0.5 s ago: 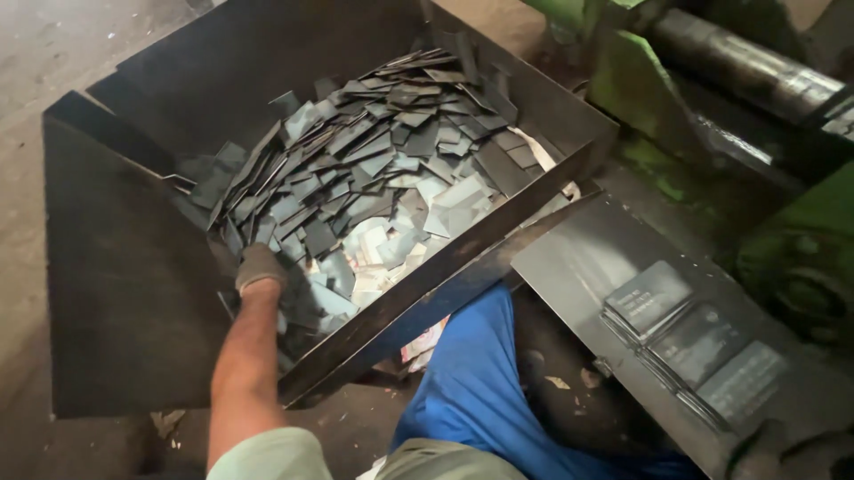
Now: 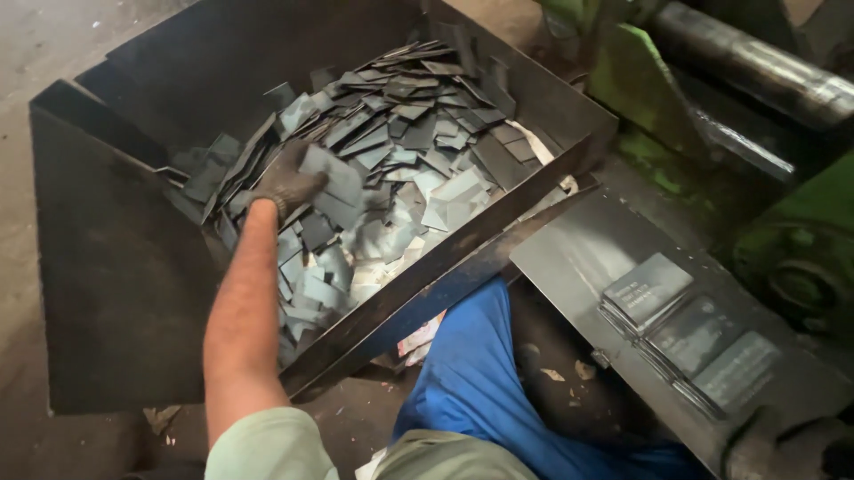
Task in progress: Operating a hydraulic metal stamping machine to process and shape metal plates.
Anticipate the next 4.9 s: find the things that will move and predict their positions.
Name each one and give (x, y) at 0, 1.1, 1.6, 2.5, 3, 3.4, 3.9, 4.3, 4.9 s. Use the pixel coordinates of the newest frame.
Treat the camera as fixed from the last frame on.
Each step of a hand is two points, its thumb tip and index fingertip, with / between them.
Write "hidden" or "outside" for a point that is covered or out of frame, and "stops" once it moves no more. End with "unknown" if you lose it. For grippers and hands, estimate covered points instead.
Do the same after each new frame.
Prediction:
bunch of flat grey metal plates: (331, 184) hidden hidden (720, 356) (671, 398) (585, 363) (655, 408) (638, 430) (636, 418)
left hand: (321, 169)/(304, 142) (514, 207)/(529, 175) (390, 145)/(380, 138) (657, 280)/(663, 276) (651, 352)/(670, 347) (581, 353)/(618, 353) (644, 425)/(661, 411) (636, 431)/(656, 410) (624, 388)/(662, 410)

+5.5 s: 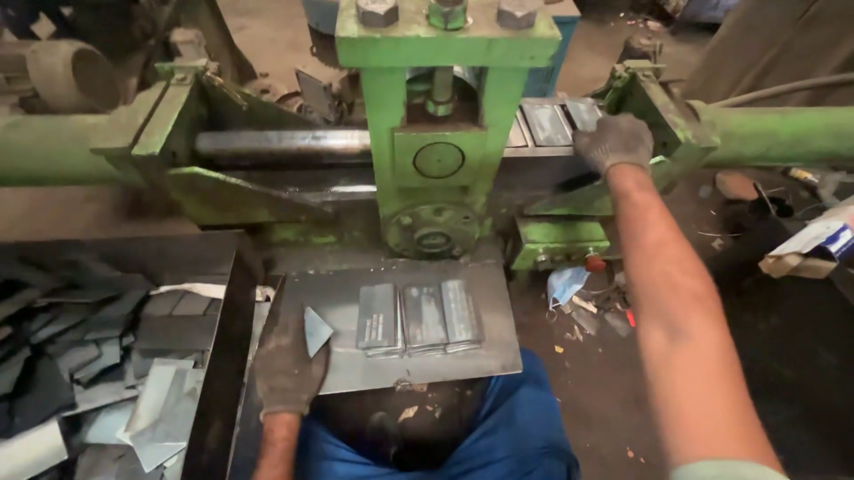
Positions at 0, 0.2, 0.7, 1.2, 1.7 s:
stamped rectangular metal plate: (586, 117) (614, 113) (473, 292) (455, 314) (459, 309)
right hand: (580, 129)/(598, 125) (613, 94)/(630, 102) (496, 305)/(492, 288) (458, 358)/(449, 276) (539, 124)/(550, 118)

